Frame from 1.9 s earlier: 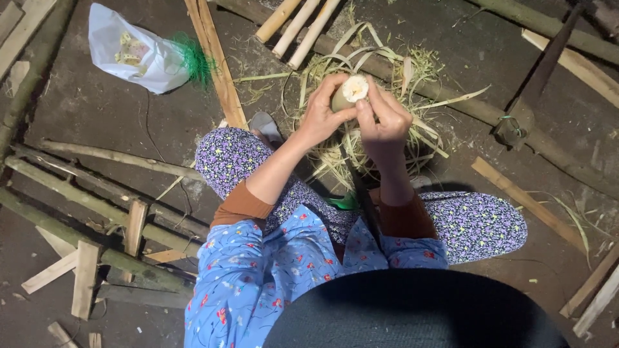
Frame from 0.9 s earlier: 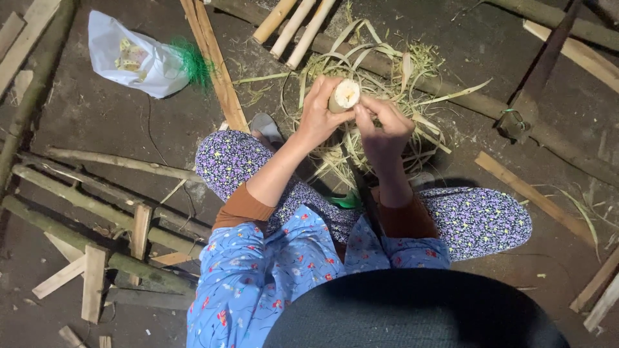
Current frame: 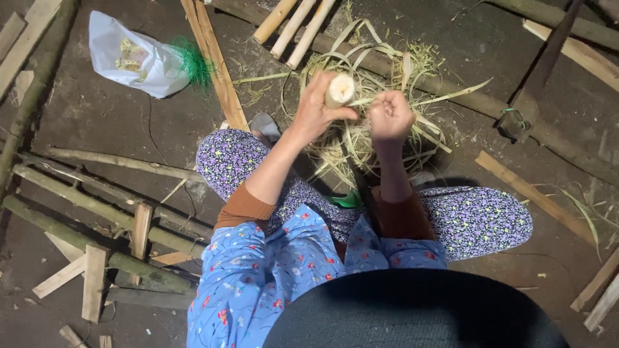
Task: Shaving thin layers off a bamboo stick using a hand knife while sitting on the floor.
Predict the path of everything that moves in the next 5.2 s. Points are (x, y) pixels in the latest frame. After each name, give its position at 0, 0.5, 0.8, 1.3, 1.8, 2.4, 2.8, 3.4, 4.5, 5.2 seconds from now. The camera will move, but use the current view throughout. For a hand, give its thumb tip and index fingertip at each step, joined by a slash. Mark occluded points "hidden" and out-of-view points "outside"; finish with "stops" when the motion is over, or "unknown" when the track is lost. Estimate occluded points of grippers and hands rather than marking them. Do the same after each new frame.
short bamboo stick: (339, 91) (314, 80) (306, 72) (334, 86) (340, 95) (348, 100) (337, 100) (317, 71) (333, 95) (344, 94)
thin bamboo strip: (361, 102) (356, 126) (382, 147) hidden hidden hidden hidden hidden hidden hidden
thin bamboo strip: hidden hidden hidden hidden hidden hidden (357, 108) (397, 139) hidden hidden
left hand: (359, 115)/(345, 77) (335, 93)/(323, 68) (327, 86)/(312, 59) (350, 102)/(340, 71) (347, 114)/(342, 82) (352, 115)/(348, 85) (351, 118)/(345, 88) (334, 86)/(320, 54) (343, 111)/(342, 83) (351, 112)/(349, 82)
right hand: (376, 103)/(372, 105) (397, 131)/(397, 136) (450, 157)/(452, 156) (486, 132)/(478, 134) (344, 107)/(359, 97) (364, 106)/(365, 99) (375, 109)/(368, 106) (451, 142)/(457, 153) (360, 107)/(365, 96) (360, 100)/(359, 93)

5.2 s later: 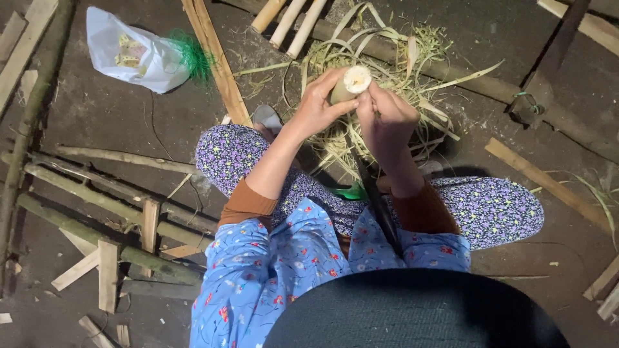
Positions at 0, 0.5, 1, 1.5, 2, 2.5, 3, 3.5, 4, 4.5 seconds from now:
short bamboo stick: (351, 85) (354, 89) (361, 95) (346, 90) (314, 73) (331, 85) (343, 99) (350, 98) (353, 98) (322, 82)
thin bamboo strip: hidden hidden hidden (373, 105) (415, 123) hidden hidden hidden hidden hidden
left hand: (359, 103)/(356, 71) (362, 107)/(356, 75) (368, 111)/(362, 81) (358, 103)/(355, 73) (334, 85)/(323, 56) (343, 103)/(342, 73) (350, 112)/(354, 88) (356, 110)/(359, 84) (363, 112)/(361, 85) (339, 99)/(334, 74)
right hand: (368, 91)/(367, 84) (369, 96)/(373, 92) (380, 101)/(381, 102) (395, 100)/(394, 102) (486, 119)/(476, 132) (585, 127)/(592, 116) (352, 107)/(365, 100) (370, 106)/(372, 93) (379, 99)/(375, 97) (424, 113)/(421, 120)

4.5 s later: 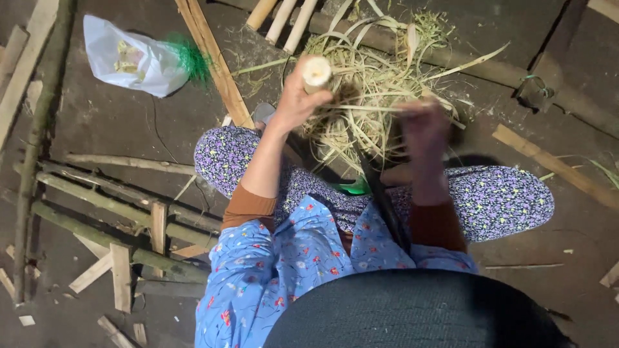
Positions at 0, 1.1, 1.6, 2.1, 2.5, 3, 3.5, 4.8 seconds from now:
short bamboo stick: (316, 76) (309, 64) (320, 66) (328, 68) (337, 82) (340, 87) (346, 87) (347, 88)
left hand: (335, 93)/(329, 67) (326, 78)/(313, 48) (333, 80)/(324, 50) (341, 83)/(332, 50) (350, 100)/(344, 67) (352, 103)/(350, 71) (358, 106)/(353, 73) (359, 107)/(357, 75)

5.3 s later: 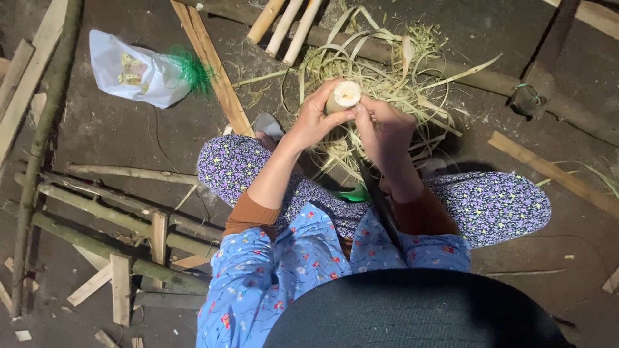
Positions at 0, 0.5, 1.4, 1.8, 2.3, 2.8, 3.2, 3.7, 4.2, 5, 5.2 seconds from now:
short bamboo stick: (342, 98) (343, 97) (343, 96) (342, 97) (332, 88) (342, 97) (333, 91) (332, 103) (301, 77) (328, 84) (327, 86)
thin bamboo strip: hidden hidden hidden hidden (352, 103) (353, 109) (358, 100) (349, 113) (375, 141) (521, 89) (411, 76)
left hand: (356, 116)/(351, 84) (355, 115)/(351, 82) (355, 116)/(349, 83) (356, 115)/(349, 82) (346, 109)/(338, 77) (353, 115)/(349, 82) (348, 113)/(340, 78) (351, 120)/(342, 90) (325, 87)/(311, 65) (341, 101)/(324, 75) (339, 105)/(328, 75)
right hand: (361, 105)/(360, 100) (361, 101)/(359, 98) (361, 102)/(362, 96) (359, 104)/(362, 100) (367, 101)/(365, 97) (365, 98)/(364, 100) (373, 106)/(369, 98) (348, 115)/(345, 117) (433, 153)/(437, 154) (518, 106)/(525, 88) (413, 90)/(416, 76)

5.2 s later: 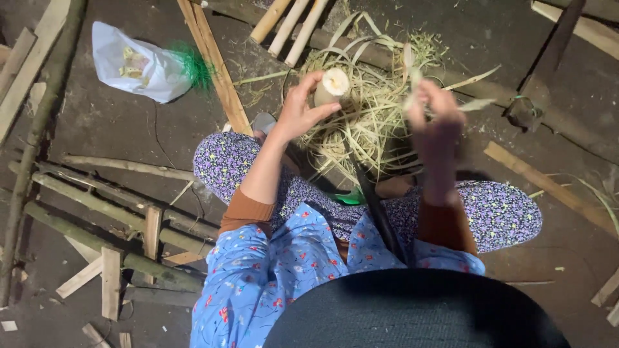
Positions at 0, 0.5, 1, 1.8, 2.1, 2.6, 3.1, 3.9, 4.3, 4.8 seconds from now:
short bamboo stick: (332, 88) (339, 95) (345, 88) (355, 93) (357, 94) (357, 88) (336, 97) (336, 82) (335, 81) (340, 80)
thin bamboo strip: hidden hidden hidden hidden hidden (383, 104) (355, 124) (505, 146) hidden hidden
left hand: (342, 107)/(333, 77) (346, 112)/(343, 83) (352, 108)/(347, 77) (361, 113)/(360, 82) (364, 112)/(361, 82) (365, 111)/(358, 79) (352, 108)/(340, 84) (340, 97)/(339, 68) (347, 98)/(330, 72) (347, 99)/(344, 70)
right hand: (415, 96)/(419, 82) (355, 101)/(355, 83) (364, 97)/(359, 90) (376, 99)/(375, 94) (377, 100)/(378, 95) (404, 103)/(399, 102) (393, 107)/(392, 115) (593, 138)/(579, 135) (535, 105)/(528, 102) (356, 93)/(363, 70)

